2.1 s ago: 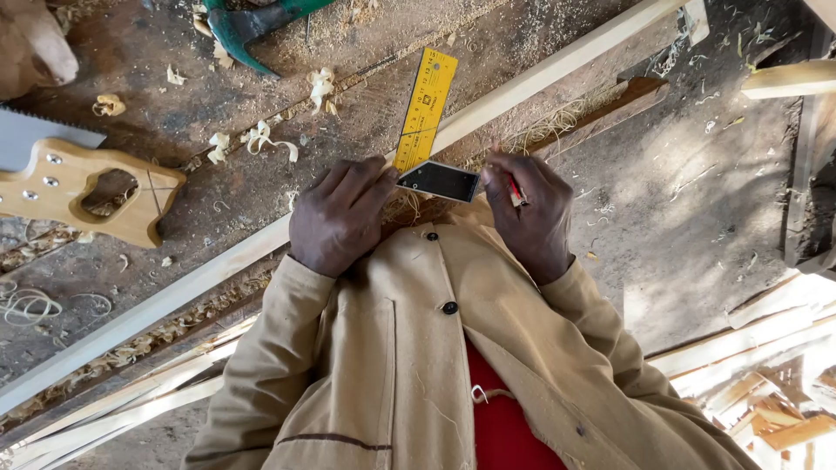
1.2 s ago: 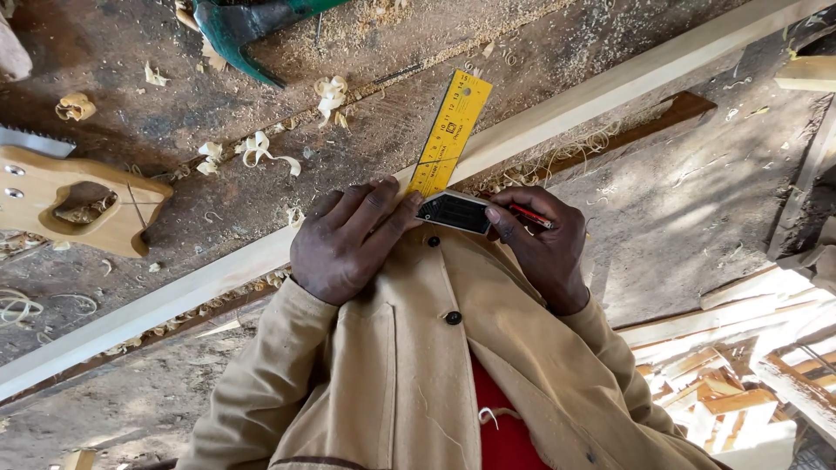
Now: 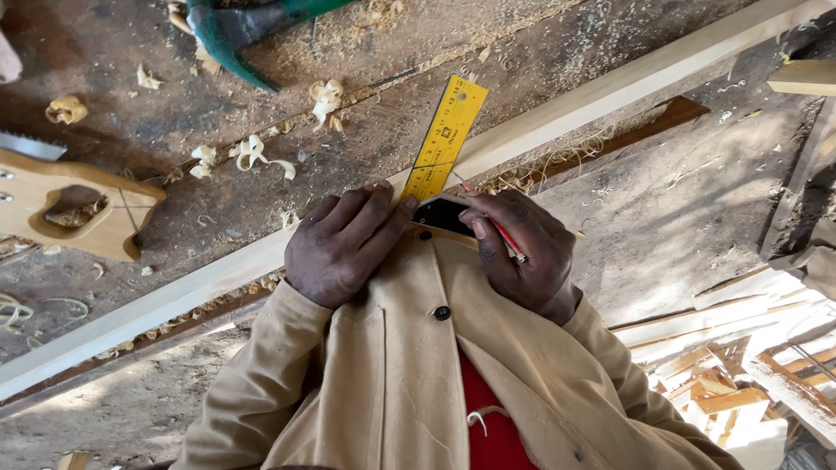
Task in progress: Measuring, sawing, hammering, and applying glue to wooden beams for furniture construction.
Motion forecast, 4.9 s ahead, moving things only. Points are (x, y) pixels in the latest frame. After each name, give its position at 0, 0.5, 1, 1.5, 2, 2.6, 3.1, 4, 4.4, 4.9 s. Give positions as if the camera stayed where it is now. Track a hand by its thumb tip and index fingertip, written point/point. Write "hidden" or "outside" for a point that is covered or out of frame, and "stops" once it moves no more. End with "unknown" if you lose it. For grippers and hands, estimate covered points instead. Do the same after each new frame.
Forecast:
yellow try square with black handle: (438, 154) (427, 164) (430, 160) (436, 160) (433, 156) (433, 144) (438, 155) (510, 154) (417, 156) (434, 170)
red pencil: (494, 225) (484, 238) (479, 232) (485, 226) (477, 222) (490, 210) (518, 113) (578, 182) (484, 168) (517, 151)
long pale wooden beam: (398, 185) (399, 187) (393, 190) (397, 192) (391, 196) (390, 191) (383, 202) (392, 206) (380, 214) (403, 194)
left hand: (390, 231)/(408, 196) (390, 232)/(407, 199) (395, 234)/(405, 200) (397, 239)/(403, 206) (391, 240)/(398, 206) (387, 229)/(395, 205) (380, 241)/(394, 217) (382, 207)/(368, 199) (388, 180)/(362, 139) (407, 184)/(394, 141)
right hand: (476, 215)/(476, 192) (481, 218)/(477, 196) (469, 224)/(461, 198) (472, 222)/(465, 198) (462, 226)/(455, 199) (466, 219)/(456, 201) (500, 166)/(480, 146) (513, 218)/(541, 209) (429, 239)/(447, 216) (498, 207)/(494, 178)

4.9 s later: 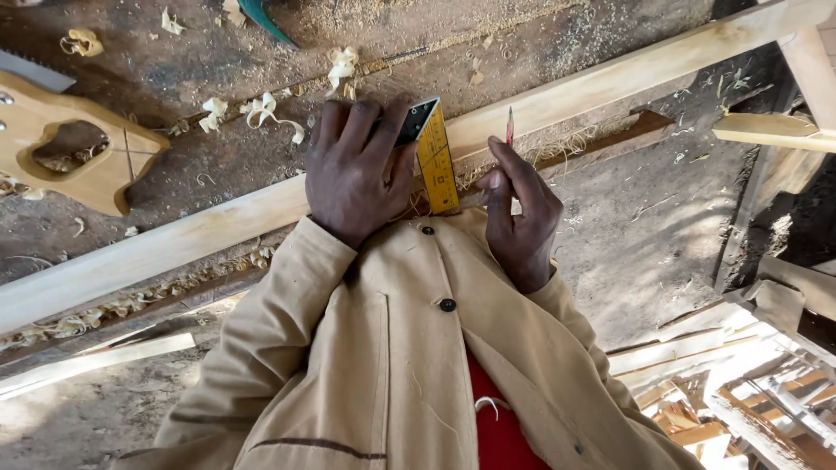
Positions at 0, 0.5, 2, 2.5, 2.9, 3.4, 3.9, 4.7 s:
yellow try square with black handle: (431, 150) (435, 149) (439, 171) outside outside outside stops
red pencil: (509, 138) (484, 158) (479, 173) outside outside (407, 9) stops
hand saw with wooden handle: (47, 125) (47, 125) (47, 125) (47, 125) (47, 125) outside (672, 327) (529, 353)
long pale wooden beam: (405, 154) (415, 147) (400, 214) (339, 213) (239, 201) (372, 145) (395, 197) (410, 134)
left hand: (409, 146)/(399, 98) (418, 142)/(411, 93) (414, 211)/(390, 160) (369, 231)/(311, 167) (354, 213)/(334, 168) (350, 183)/(355, 148) (380, 208)/(372, 179) (405, 155)/(407, 123)
right hand: (497, 171)/(494, 141) (490, 172)/(485, 141) (435, 238)/(457, 203) (353, 83)/(381, 28) (187, 20)/outside (54, 149)/outside (622, 440)/(650, 396) (505, 448)/(519, 413)

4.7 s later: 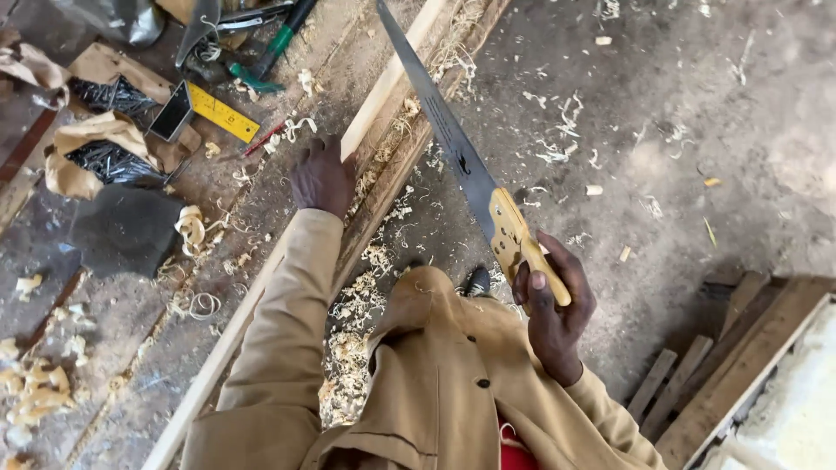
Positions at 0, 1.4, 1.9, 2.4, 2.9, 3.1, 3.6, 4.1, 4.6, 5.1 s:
hand saw with wooden handle: (470, 176) (454, 184) (434, 149) (459, 187) (450, 187) (433, 117) (447, 156) (422, 76) (413, 105) (430, 172)
long pale wooden beam: (342, 150) (409, 80) (407, 80) (411, 84) (410, 87) (413, 88) (414, 83) (416, 83) (424, 84) (410, 78)
left hand: (352, 164)/(335, 147) (405, 89)/(410, 36) (396, 87)/(407, 35) (397, 85)/(408, 36) (387, 85)/(410, 34) (387, 91)/(413, 38) (389, 88)/(415, 35) (386, 104)/(393, 81) (398, 94)/(403, 83) (383, 94)/(386, 71)
right hand: (540, 271)/(538, 238) (530, 316)/(520, 279) (520, 258)/(506, 230) (540, 296)/(543, 279) (534, 299)/(524, 275) (505, 193)/(493, 178) (504, 248)/(507, 237) (474, 134)/(469, 107) (476, 187)/(475, 165) (495, 288)/(495, 267)

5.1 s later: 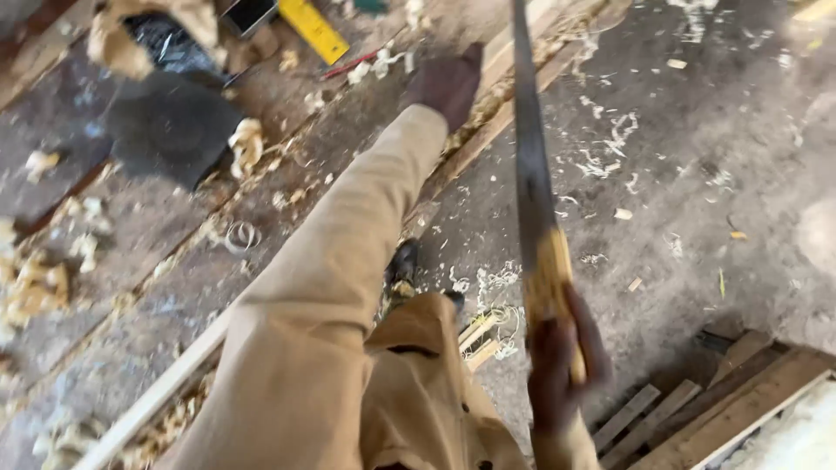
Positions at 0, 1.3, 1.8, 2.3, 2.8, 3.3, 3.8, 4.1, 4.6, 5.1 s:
hand saw with wooden handle: (536, 189) (540, 93) (552, 163) (541, 215) (541, 223) (531, 185) (541, 121) (553, 176) (557, 225) (549, 212)
long pale wooden beam: (491, 65) (489, 78) (499, 85) (486, 79) (483, 68) (475, 71) (485, 68) (500, 62) (495, 69) (494, 62)
left hand: (458, 77)/(466, 53) (460, 86)/(470, 61) (466, 95)/(477, 74) (455, 86)/(465, 68) (453, 86)/(459, 58) (452, 75)/(458, 43) (460, 87)/(460, 62) (482, 80)/(479, 37) (480, 85)/(474, 36) (469, 75)/(471, 46)
right hand: (566, 320)/(566, 295) (571, 169)/(564, 145) (578, 265)/(586, 236) (579, 336)/(574, 301) (579, 345)/(573, 312) (554, 296)/(560, 270) (557, 217)/(552, 189) (578, 282)/(581, 257) (595, 353)/(587, 322) (577, 350)/(573, 318)

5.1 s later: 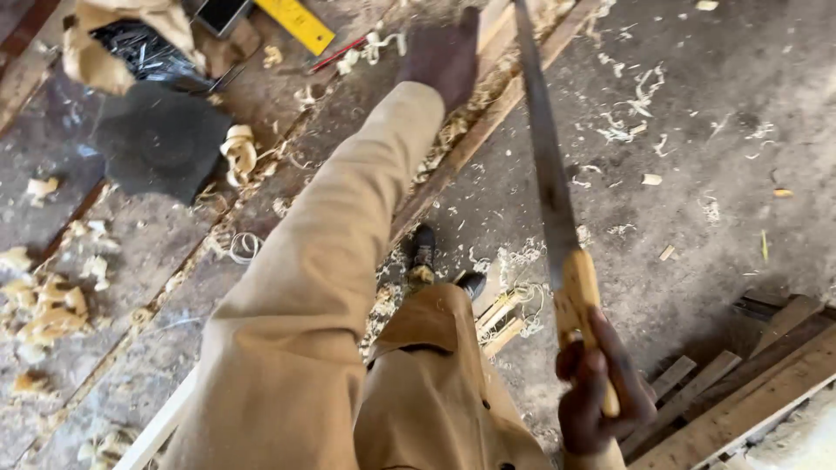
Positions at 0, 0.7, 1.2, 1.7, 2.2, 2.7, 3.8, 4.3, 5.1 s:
hand saw with wooden handle: (554, 196) (532, 167) (542, 211) (540, 202) (523, 165) (528, 82) (522, 59) (531, 105) (530, 76)
long pale wooden beam: (487, 34) (477, 33) (486, 29) (484, 29) (473, 22) (487, 26) (486, 42) (493, 31) (495, 41)
left hand: (461, 50)/(462, 18) (455, 58)/(451, 21) (461, 50)/(458, 11) (457, 57)/(454, 18) (451, 46)/(447, 1) (459, 51)/(460, 16) (463, 65)/(462, 20) (459, 61)/(462, 12) (464, 53)/(472, 20)
right hand: (589, 340)/(584, 307) (568, 282)/(570, 255) (569, 331)/(562, 302) (549, 260)/(555, 231) (544, 283)/(552, 256) (545, 171)/(548, 141) (539, 109)/(539, 77) (551, 188)/(562, 166) (549, 147)/(551, 114)

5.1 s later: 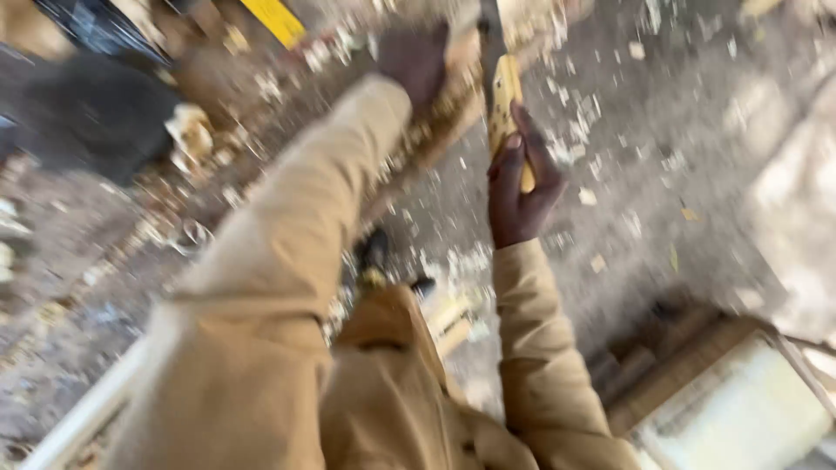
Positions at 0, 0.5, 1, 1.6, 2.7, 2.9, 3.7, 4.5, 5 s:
hand saw with wooden handle: (498, 72) (502, 63) (506, 111) (506, 88) (501, 206) (493, 99) (495, 151) (501, 221) (498, 210)
long pale wooden beam: (460, 44) (462, 41) (468, 38) (456, 38) (456, 43) (72, 434) (455, 50) (452, 32) (452, 42)
left hand: (431, 55)/(438, 24) (439, 71)/(440, 34) (441, 64)/(439, 34) (435, 65)/(431, 24) (434, 56)/(420, 48) (442, 60)/(437, 53) (438, 78)/(428, 47) (435, 65)/(421, 11) (439, 74)/(423, 21)
right hand: (517, 139)/(517, 109) (528, 118)/(526, 84) (527, 203)/(536, 184) (518, 179)/(515, 157) (534, 325)/(536, 304) (507, 149)/(510, 122) (507, 231)/(508, 206) (530, 340)/(528, 312) (521, 326)/(517, 303)

